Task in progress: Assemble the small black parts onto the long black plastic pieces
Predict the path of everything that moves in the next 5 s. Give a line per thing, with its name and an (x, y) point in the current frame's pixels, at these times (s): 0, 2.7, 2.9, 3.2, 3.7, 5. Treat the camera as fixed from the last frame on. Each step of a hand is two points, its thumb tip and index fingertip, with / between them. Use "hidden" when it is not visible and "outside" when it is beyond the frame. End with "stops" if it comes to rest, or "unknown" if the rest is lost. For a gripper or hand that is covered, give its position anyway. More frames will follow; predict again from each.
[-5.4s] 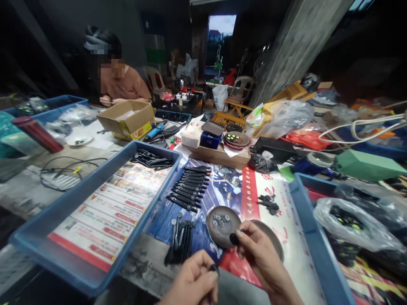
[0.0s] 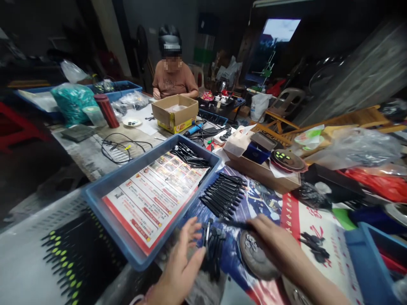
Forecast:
long black plastic piece with round head: hidden outside outside outside (244, 304) outside
long black plastic piece: hidden hidden outside outside (231, 301) outside
left hand: (202, 251)/(198, 223) outside outside outside outside outside

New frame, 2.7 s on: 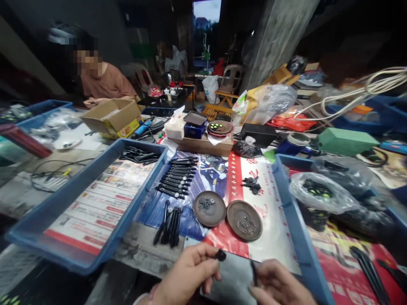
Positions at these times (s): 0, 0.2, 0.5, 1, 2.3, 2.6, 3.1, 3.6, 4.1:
long black plastic piece with round head: (219, 256) (203, 249) (193, 253) (186, 255) (196, 257) (196, 261) (197, 264) (194, 264) (195, 261)
long black plastic piece: hidden (219, 262) (203, 256) (176, 258) (183, 260) (184, 264) (184, 265) (183, 262) hidden
small round metal disc: hidden hidden hidden hidden (205, 245) (196, 252) (197, 257) (195, 258) hidden
left hand: (223, 260)/(222, 261) (215, 260)/(214, 258) (209, 262)/(206, 262) (190, 257)/(185, 266) (195, 266)/(193, 266) (196, 272)/(192, 271) (197, 270)/(195, 274) (196, 269)/(193, 275) (193, 257)/(190, 266)

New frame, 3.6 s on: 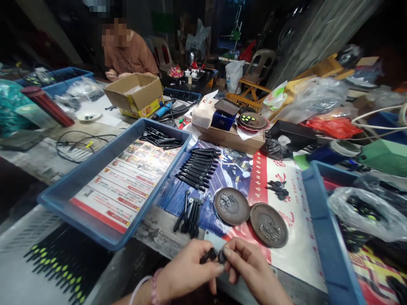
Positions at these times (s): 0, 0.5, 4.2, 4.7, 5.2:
long black plastic piece with round head: (220, 260) (222, 258) (237, 247) (231, 244) (225, 241)
left hand: (223, 266)/(220, 270) (222, 255)/(216, 261) (244, 245)/(232, 251) unknown
right hand: (223, 246)/(225, 259) (225, 247)/(226, 260) (288, 223)/(282, 222) (264, 177)/(267, 176) (280, 184)/(279, 188)

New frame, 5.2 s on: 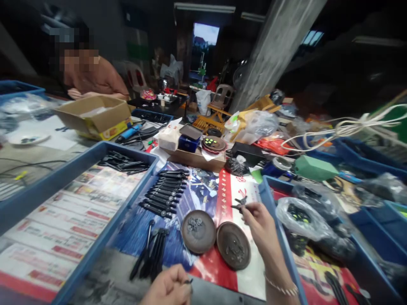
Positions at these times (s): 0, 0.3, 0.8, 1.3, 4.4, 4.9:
long black plastic piece with round head: (189, 282) (195, 290) (192, 299) outside hidden outside
small black plastic cap: (240, 206) (206, 275) (200, 286) outside hidden hidden
left hand: (194, 283)/(186, 290) (201, 291)/(193, 295) outside/(193, 304) outside/(200, 285) unknown
right hand: (238, 205)/(239, 208) (210, 266)/(205, 264) (205, 269)/(199, 273) (199, 286)/(194, 303) unknown

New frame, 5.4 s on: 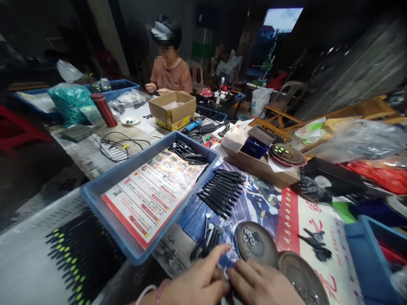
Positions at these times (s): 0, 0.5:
long black plastic piece with round head: (233, 223) (227, 182)
left hand: (226, 284)/(231, 245) (194, 229)/(196, 217)
right hand: (233, 275)/(233, 277) (232, 186)/(234, 186)

